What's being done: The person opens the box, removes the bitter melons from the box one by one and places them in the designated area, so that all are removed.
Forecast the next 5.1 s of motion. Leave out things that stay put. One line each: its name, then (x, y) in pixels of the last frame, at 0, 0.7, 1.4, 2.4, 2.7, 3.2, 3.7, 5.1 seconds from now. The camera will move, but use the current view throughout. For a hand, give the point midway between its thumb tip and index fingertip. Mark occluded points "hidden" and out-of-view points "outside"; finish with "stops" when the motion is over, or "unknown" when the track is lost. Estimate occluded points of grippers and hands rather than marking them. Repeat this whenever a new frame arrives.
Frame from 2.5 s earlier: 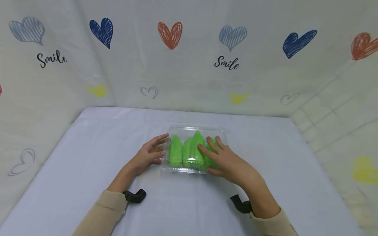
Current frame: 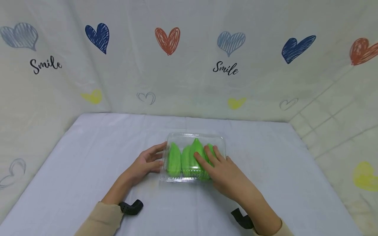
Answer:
left hand: (170, 153) (169, 152) (170, 151) (174, 161) (175, 160) (174, 160) (173, 161) (169, 156)
right hand: (211, 165) (214, 164) (210, 170) (211, 169) (210, 169) (211, 167) (213, 169) (216, 156)

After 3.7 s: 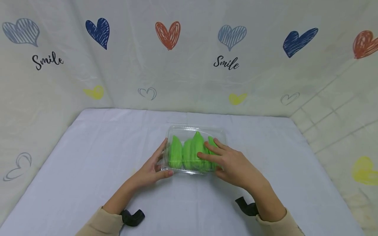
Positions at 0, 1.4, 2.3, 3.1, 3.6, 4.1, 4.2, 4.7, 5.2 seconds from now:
left hand: (174, 156) (170, 151) stops
right hand: (213, 162) (217, 150) (219, 140) (227, 122) (229, 117) (232, 115) (232, 115) (235, 116) (237, 117)

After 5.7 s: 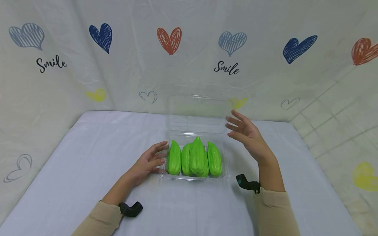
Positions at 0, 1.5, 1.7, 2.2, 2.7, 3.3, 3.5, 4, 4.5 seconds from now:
right hand: (237, 122) (230, 126) (230, 127) (228, 130) (228, 132) (234, 129) (234, 127) (229, 131) (215, 140)

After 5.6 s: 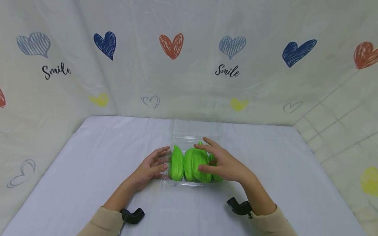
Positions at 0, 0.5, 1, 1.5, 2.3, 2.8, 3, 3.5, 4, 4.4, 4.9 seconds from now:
green bitter melon: (200, 162) (200, 161) (200, 160) (201, 158) (206, 154) (212, 148) (216, 146) (222, 142) (225, 141) (228, 140) (231, 138)
right hand: (201, 157) (200, 158) (200, 161) (202, 159) (207, 155) (214, 150) (218, 147) (224, 143) (227, 141) (230, 139) (234, 138)

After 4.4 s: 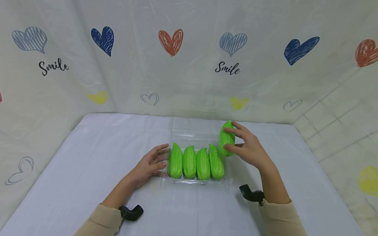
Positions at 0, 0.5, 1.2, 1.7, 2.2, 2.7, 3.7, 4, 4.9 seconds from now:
green bitter melon: (227, 138) (231, 137) (233, 137) (236, 137) (237, 137) (237, 139) (238, 141) (235, 142) (233, 140)
right hand: (229, 138) (233, 137) (236, 136) (239, 135) (241, 135) (241, 138) (241, 140) (239, 140) (238, 139)

